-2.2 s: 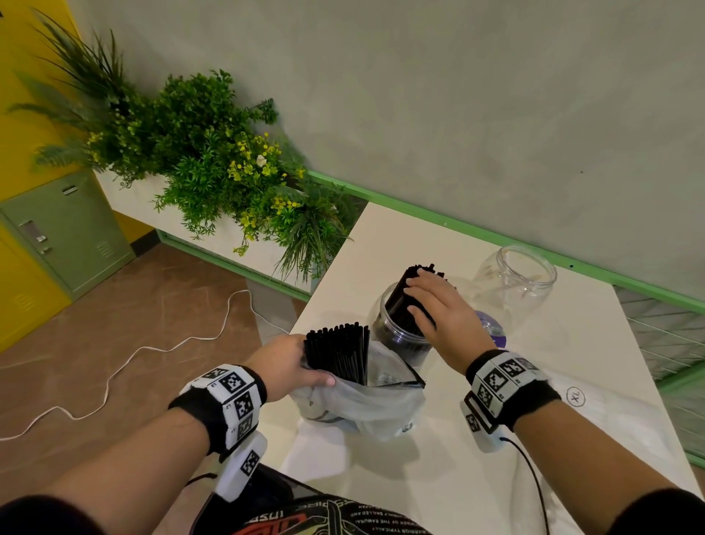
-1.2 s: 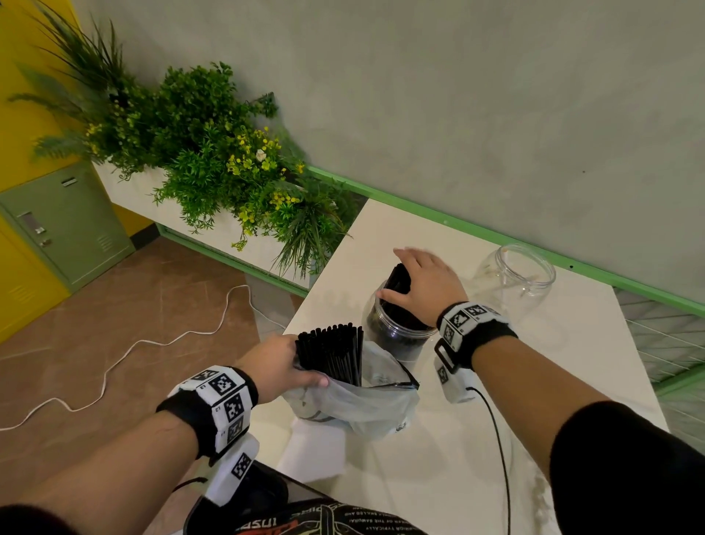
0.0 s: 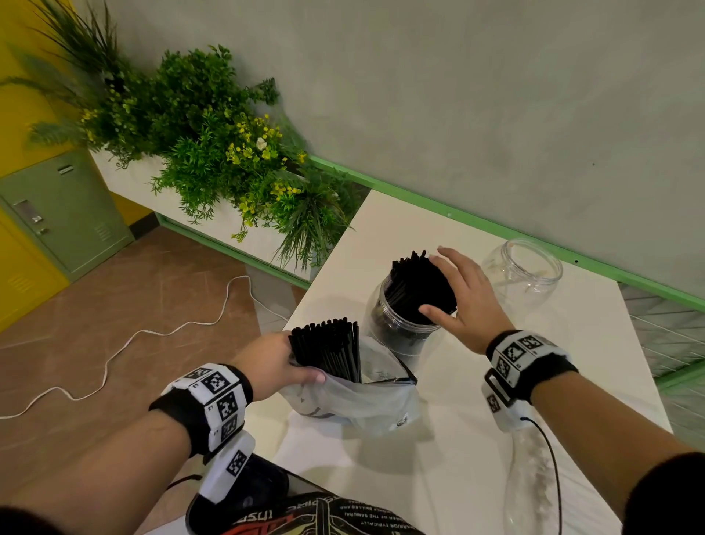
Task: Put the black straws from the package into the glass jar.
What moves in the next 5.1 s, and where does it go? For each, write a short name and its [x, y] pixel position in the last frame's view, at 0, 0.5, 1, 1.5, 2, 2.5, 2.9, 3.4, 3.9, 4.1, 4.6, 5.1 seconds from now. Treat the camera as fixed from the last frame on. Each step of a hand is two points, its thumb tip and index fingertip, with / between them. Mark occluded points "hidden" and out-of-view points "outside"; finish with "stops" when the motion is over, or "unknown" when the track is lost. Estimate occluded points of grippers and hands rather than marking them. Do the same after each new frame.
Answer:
bundle of black straws: hidden hidden hidden hidden [358, 350] [423, 298] [454, 278] [499, 243] [487, 240] [478, 224] [484, 224] [442, 234]
bundle of black straws: hidden hidden hidden hidden [314, 347] [322, 344] [326, 342] [327, 338] [326, 336] [326, 336] stops
right hand: [422, 301]/[432, 257] [377, 278]/[391, 265] [400, 262]/[402, 258] [393, 266]/[398, 241] [336, 359]/[351, 343] [431, 249]/[447, 231] [478, 225]/[523, 183] [543, 199]/[605, 171] [515, 199]/[570, 151] [503, 186]/[556, 133] [516, 182]/[568, 126] [440, 197]/[467, 144]

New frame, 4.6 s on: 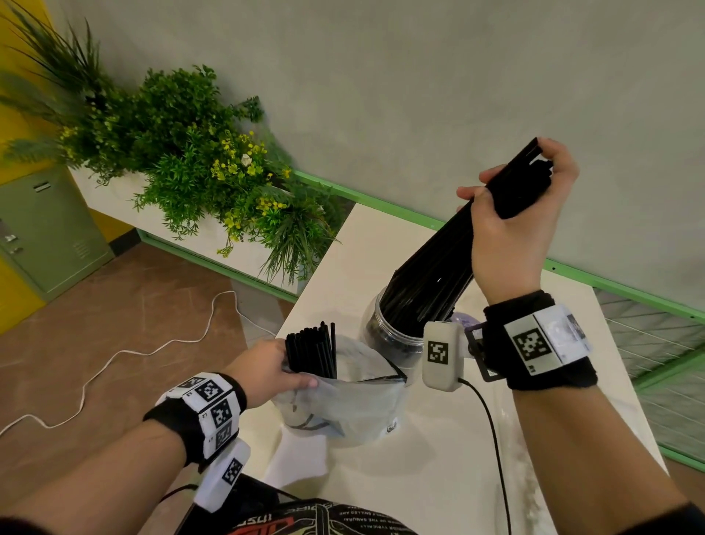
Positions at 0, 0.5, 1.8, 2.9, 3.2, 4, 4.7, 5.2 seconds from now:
translucent black-trimmed plastic bag: [343, 403] [343, 405] [346, 409] [342, 407] [345, 404] [344, 402] [346, 401] [341, 419]
bundle of black straws: [463, 237] [424, 247] [417, 299] hidden hidden hidden hidden hidden
bundle of black straws: [312, 352] [311, 354] [311, 360] [308, 359] [310, 358] [309, 357] [314, 358] [346, 353]
left hand: [318, 382]/[311, 365] [317, 385]/[310, 366] [319, 389]/[311, 368] [315, 388]/[308, 366] [316, 387]/[307, 365] [315, 386]/[305, 367] [321, 387]/[311, 370] [331, 396]/[339, 352]
right hand: [490, 197]/[534, 147] [421, 213]/[444, 163] [416, 269]/[416, 245] [405, 323]/[412, 283] [398, 306]/[422, 252] [385, 277]/[401, 260] [370, 293]/[375, 260] [321, 382]/[338, 339]

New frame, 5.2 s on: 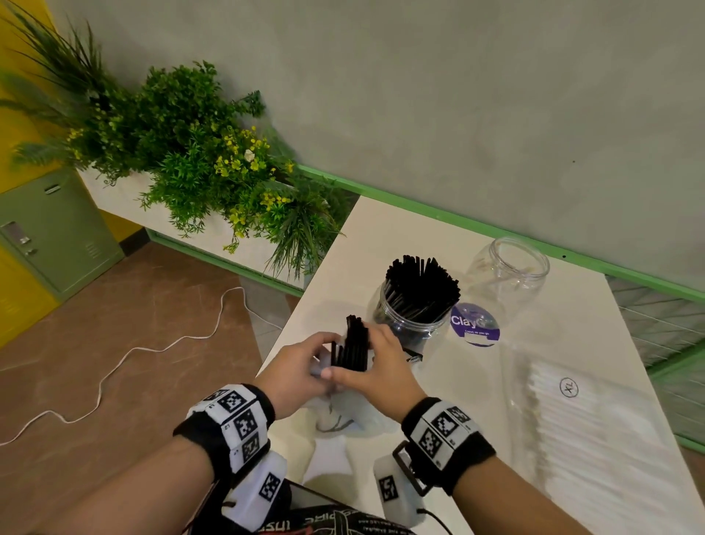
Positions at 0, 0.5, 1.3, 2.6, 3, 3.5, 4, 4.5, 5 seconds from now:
translucent black-trimmed plastic bag: [347, 410] [363, 397] [397, 438] [391, 420] stops
bundle of black straws: [351, 344] [412, 350] [452, 384] [456, 268] [448, 285] [445, 277] hidden hidden hidden
left hand: [337, 388]/[344, 344] [341, 379]/[348, 348] [379, 478]/[376, 445] [405, 291]/[397, 252] [430, 309]/[417, 271] [433, 296]/[418, 260] [403, 275]/[399, 255] [399, 296]/[399, 265] [438, 282]/[415, 252]
right hand: [326, 374]/[342, 331] [391, 341]/[397, 338] [431, 386]/[432, 380] [417, 287]/[436, 263] [416, 322]/[433, 282] [407, 302]/[450, 256] [410, 307]/[416, 256] [423, 298]/[452, 240] [413, 302]/[439, 244]

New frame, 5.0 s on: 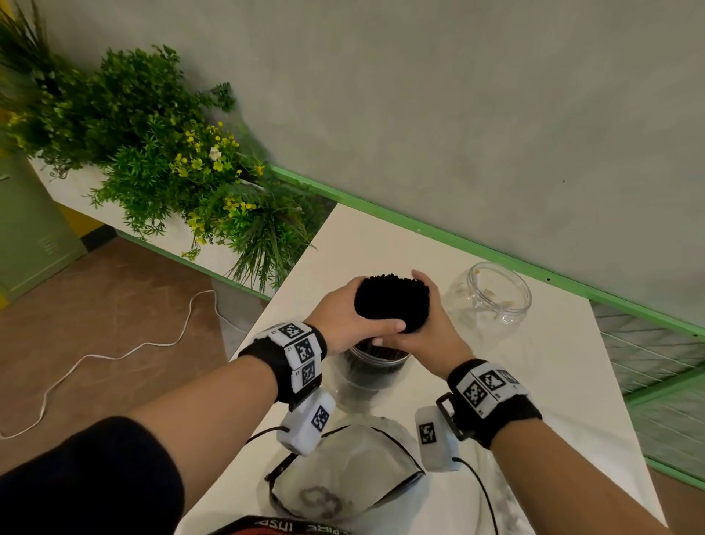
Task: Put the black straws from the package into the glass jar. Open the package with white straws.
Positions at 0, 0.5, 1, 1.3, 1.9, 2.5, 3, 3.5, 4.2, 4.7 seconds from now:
glass jar with black straws: [369, 373] [369, 373] hidden hidden hidden [337, 376] stops
round clear glass jar: [490, 301] [490, 301] [490, 301] [490, 301] [490, 301] hidden hidden hidden [482, 415] [482, 415]
left hand: [401, 325]/[380, 283] [344, 330]/[324, 283] unknown

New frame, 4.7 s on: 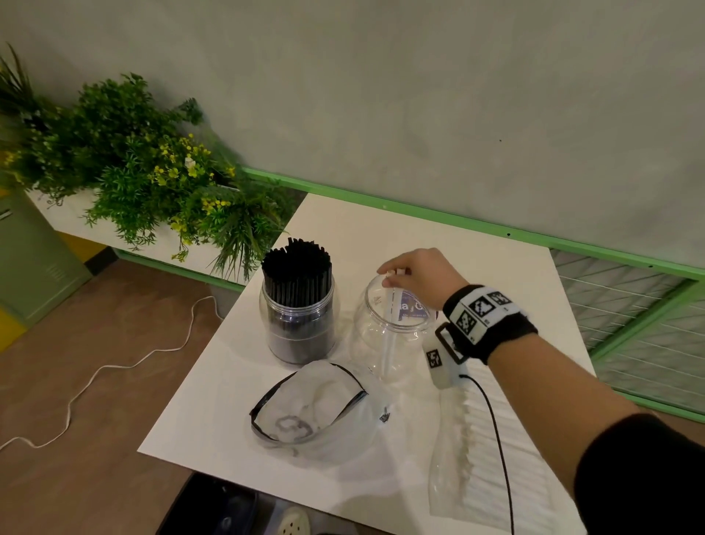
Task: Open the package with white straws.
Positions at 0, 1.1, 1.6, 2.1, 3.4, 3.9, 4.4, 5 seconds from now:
clear package of white straws: [501, 441] hidden hidden hidden [576, 416] [520, 397] [529, 401] [552, 406]

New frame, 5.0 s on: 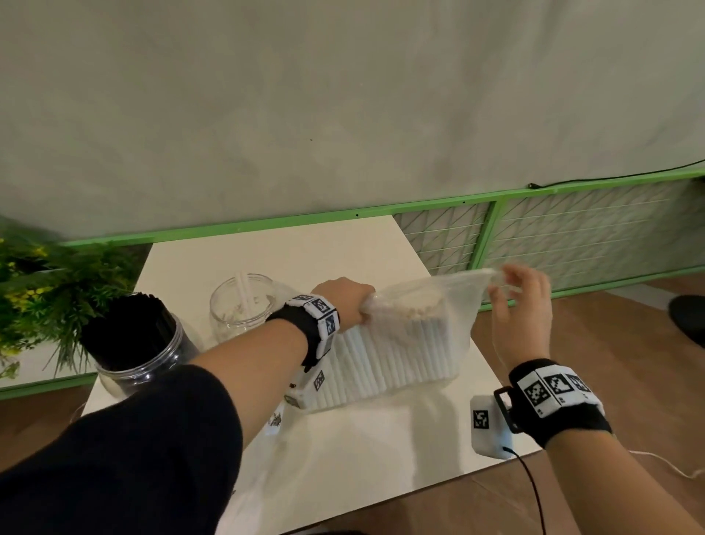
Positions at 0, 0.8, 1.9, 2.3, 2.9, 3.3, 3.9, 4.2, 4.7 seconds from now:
clear package of white straws: [391, 342] [373, 284] [367, 332] [374, 317] [380, 312] [371, 333] [373, 335] [367, 349] [365, 336]
left hand: [368, 319]/[365, 306] [323, 293]/[309, 284] [295, 324]/[308, 322] [295, 303]/[312, 296] [287, 300]/[301, 304] [282, 313]/[295, 318] [297, 315]/[308, 320] [308, 319]/[321, 331] [287, 349]/[264, 319]
right hand: [494, 287]/[502, 270] [420, 299]/[431, 278] [409, 318]/[424, 295] [461, 267]/[440, 272] [468, 262]/[458, 268] [462, 284]/[449, 291] [350, 315]/[386, 223] [364, 390]/[366, 303] [380, 346]/[389, 342]

